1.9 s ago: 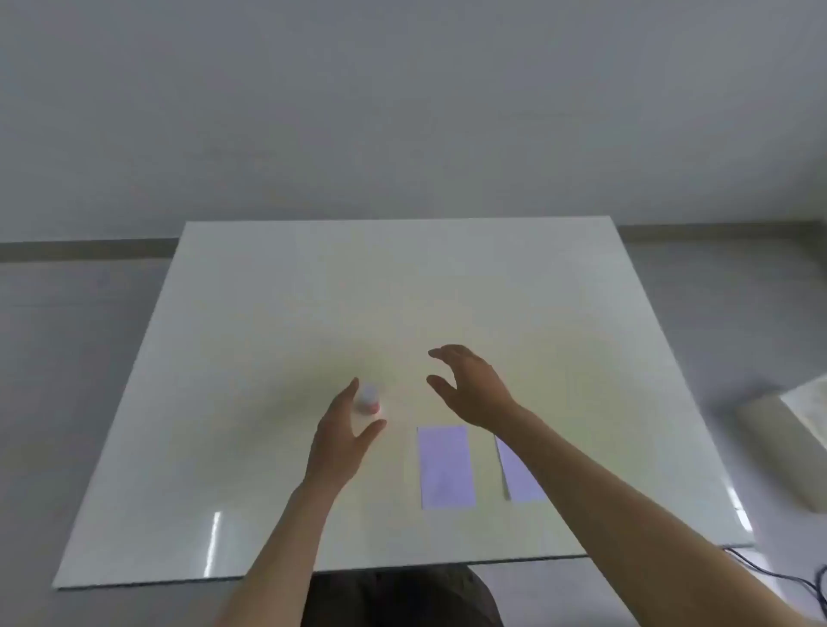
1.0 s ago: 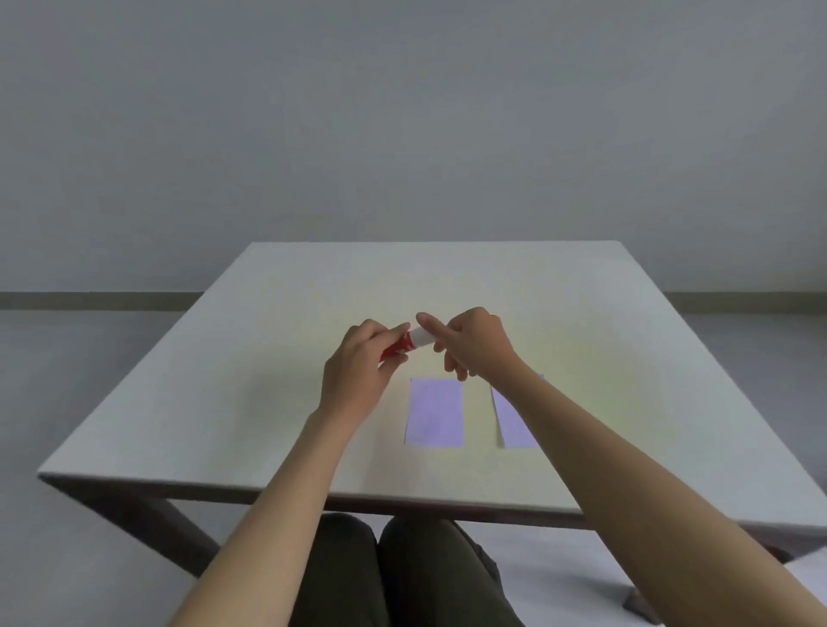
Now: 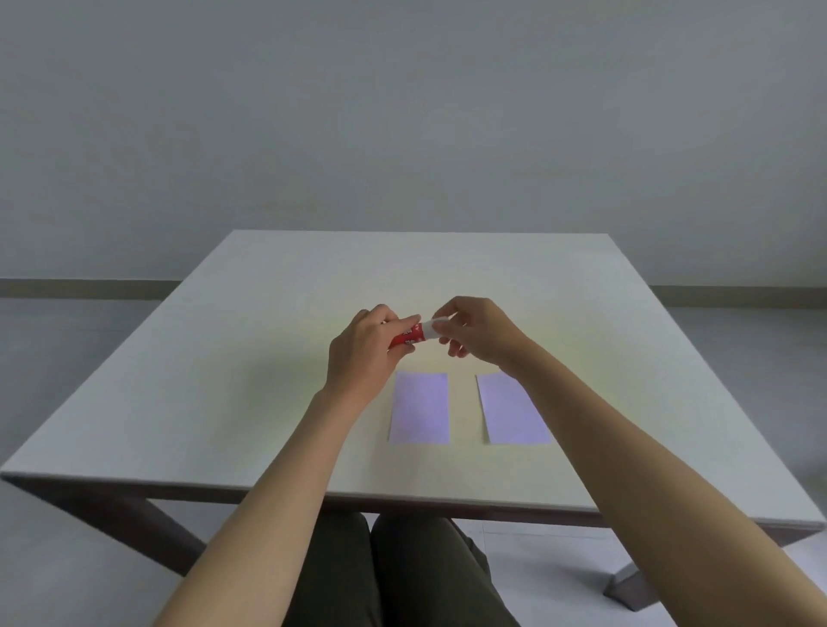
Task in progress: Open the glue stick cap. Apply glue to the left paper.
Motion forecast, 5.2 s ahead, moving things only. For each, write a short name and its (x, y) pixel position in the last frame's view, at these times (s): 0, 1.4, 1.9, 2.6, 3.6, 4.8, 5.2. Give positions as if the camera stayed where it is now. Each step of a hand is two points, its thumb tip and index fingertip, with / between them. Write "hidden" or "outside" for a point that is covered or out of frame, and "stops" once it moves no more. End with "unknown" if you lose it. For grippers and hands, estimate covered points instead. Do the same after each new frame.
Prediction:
red and white glue stick: (408, 335) (406, 347) (406, 357) (458, 336) (439, 350) (414, 364) (408, 394)
white glue stick cap: (438, 327) (555, 341) stops
left hand: (410, 342)/(416, 312) (388, 325)/(408, 332) (395, 323)/(418, 333) (401, 425)/(398, 360) (400, 436)/(403, 374) (400, 433)/(405, 374) (403, 432)/(410, 378)
right hand: (438, 322)/(437, 327) (409, 355)/(416, 343) (412, 355)/(403, 386) (456, 325)/(450, 336) (431, 354)/(442, 353) (406, 366)/(415, 370) (397, 400)/(405, 397)

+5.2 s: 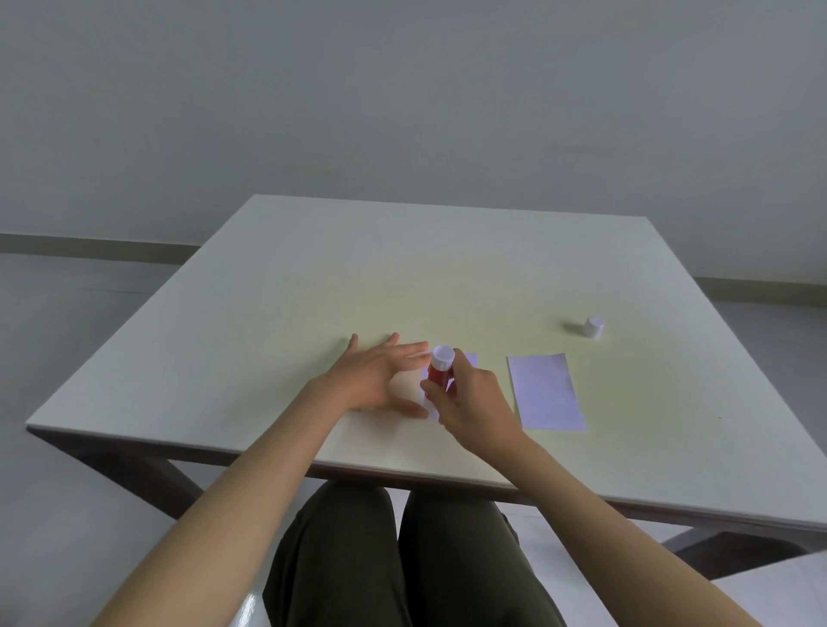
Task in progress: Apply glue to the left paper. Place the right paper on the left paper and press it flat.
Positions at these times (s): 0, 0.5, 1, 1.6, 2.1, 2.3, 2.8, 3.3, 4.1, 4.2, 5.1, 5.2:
red and white glue stick: (439, 371) (496, 362) (441, 345) (488, 332) (471, 358) (470, 370) (522, 370) (514, 365) (413, 278) (392, 278) (380, 300) (381, 299)
left hand: (430, 410)/(438, 355) (426, 412)/(432, 350) (429, 412)/(437, 356) (426, 410)/(433, 350) (426, 413)/(429, 348) (429, 412)/(431, 348) (429, 409)/(432, 356) (494, 381)/(496, 335) (425, 290)/(422, 286) (395, 279)/(396, 282) (387, 297)/(369, 248) (387, 300)/(368, 247)
right hand: (428, 377)/(435, 375) (482, 367)/(491, 374) (430, 349)/(438, 352) (480, 336)/(486, 340) (462, 358)/(474, 360) (460, 374)/(475, 373) (514, 354)/(517, 374) (516, 342)/(510, 357) (586, 341)/(580, 336) (597, 345)/(593, 340) (571, 362)/(565, 361) (577, 359)/(569, 362)

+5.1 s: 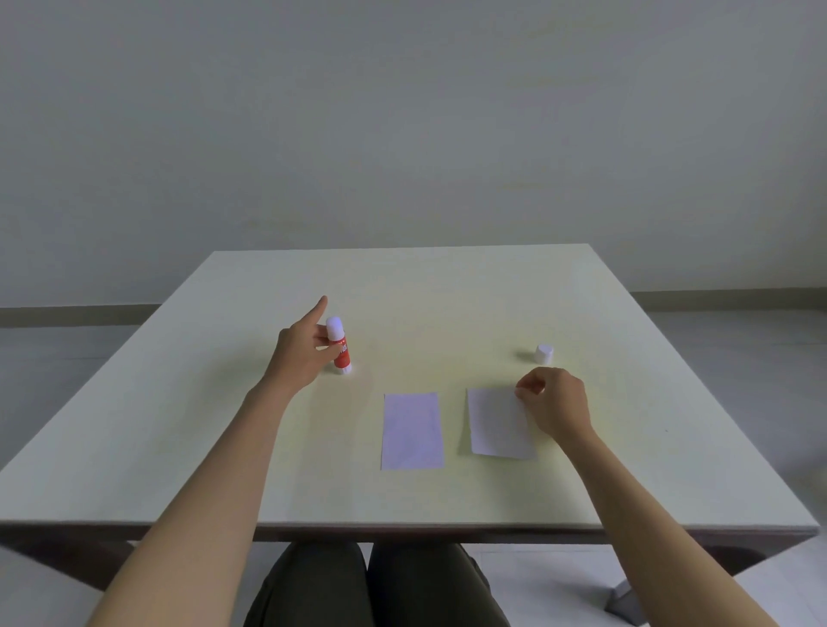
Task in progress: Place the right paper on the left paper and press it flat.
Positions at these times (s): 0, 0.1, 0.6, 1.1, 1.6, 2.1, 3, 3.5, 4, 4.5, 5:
pale purple paper sheet: (500, 421) (501, 422) (461, 378) (419, 394) (406, 424) stops
left hand: (342, 344)/(322, 297) (342, 347)/(321, 297) (408, 351)/(416, 358) (384, 370)/(391, 381) (378, 402)/(382, 410) (380, 406)/(381, 413) (377, 411)/(377, 415) (399, 463)/(399, 399) stops
right hand: (525, 390)/(520, 390) (530, 387)/(524, 390) (492, 333)/(485, 338) (453, 368)/(452, 376) (443, 409)/(443, 417) (448, 411)/(446, 419) (448, 420)/(448, 419) (451, 419)/(447, 422) (451, 537)/(435, 497) (431, 433)/(430, 392) (441, 443)/(426, 410)

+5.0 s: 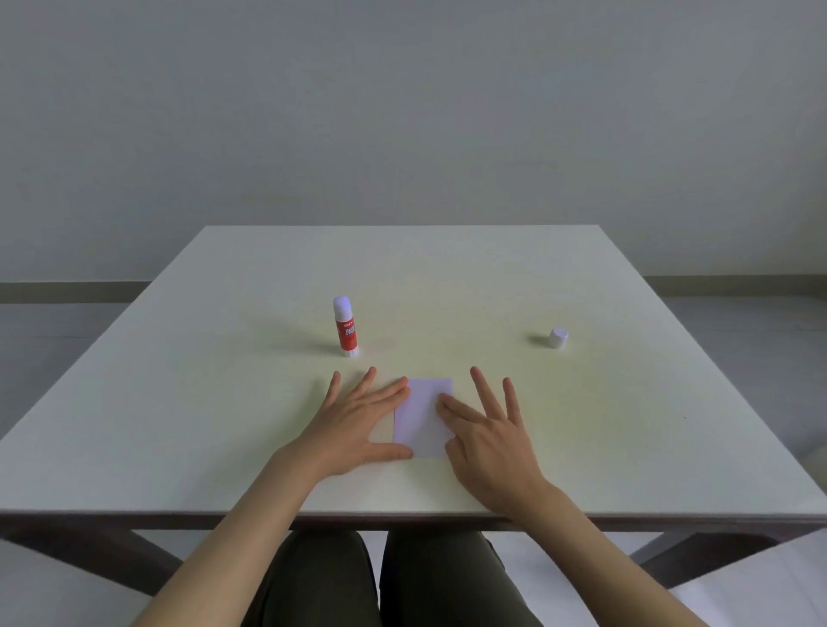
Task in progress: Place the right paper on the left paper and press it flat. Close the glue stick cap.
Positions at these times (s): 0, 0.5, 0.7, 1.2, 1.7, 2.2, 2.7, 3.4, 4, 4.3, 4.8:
red and white glue stick: (345, 327) (345, 327) (345, 327) (345, 327) (345, 327) (345, 327) (345, 327) (346, 326) (390, 314) (393, 326) (397, 346)
white glue stick cap: (557, 337) (557, 337) (557, 337) (557, 337) (557, 337) (557, 337) (557, 337) (557, 337) (460, 315) (440, 323) (425, 343)
left hand: (411, 446)/(409, 378) (413, 447)/(409, 377) (414, 447)/(410, 376) (413, 445)/(408, 376) (413, 447)/(405, 374) (411, 446)/(405, 375) (408, 442)/(403, 374) (365, 333)/(357, 328) (389, 326)/(388, 293) (391, 338)/(393, 301) (401, 353)/(404, 324)
right hand: (456, 429)/(439, 395) (448, 456)/(434, 432) (433, 426)/(423, 394) (449, 491)/(421, 474) (445, 476)/(420, 457) (473, 420)/(446, 386) (466, 401)/(442, 374) (557, 339)/(555, 319) (461, 319)/(461, 304) (445, 330)/(439, 313) (430, 316)/(442, 357)

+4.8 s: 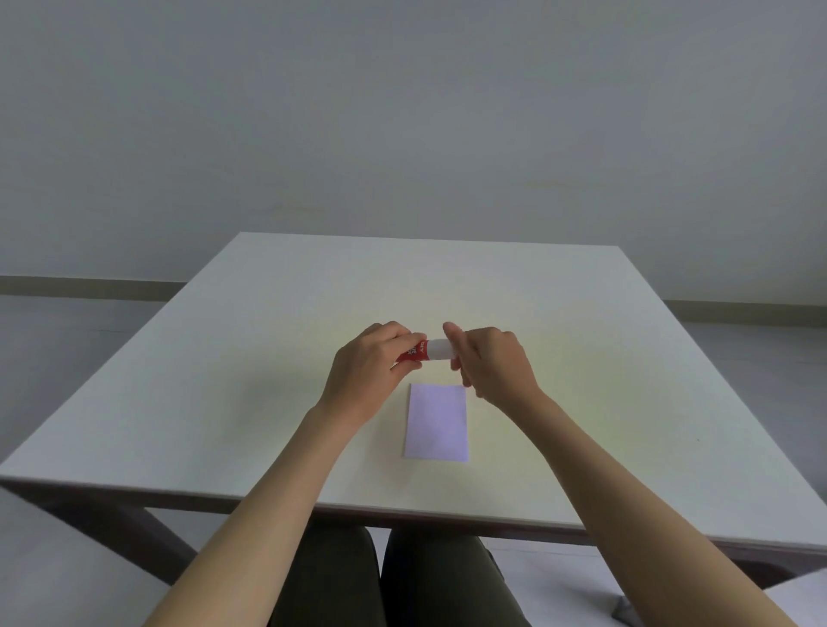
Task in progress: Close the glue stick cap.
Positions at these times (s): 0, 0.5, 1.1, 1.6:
red and white glue stick: (413, 352) (407, 357) (366, 315) (360, 329)
white glue stick cap: (441, 349) (436, 351) (362, 293) (357, 309)
left hand: (418, 358)/(421, 331) (413, 364)/(415, 336) (371, 320)/(369, 324) (359, 338)/(362, 342)
right hand: (446, 324)/(456, 365) (422, 350)/(433, 329) (465, 326)/(467, 353) (476, 334)/(478, 359)

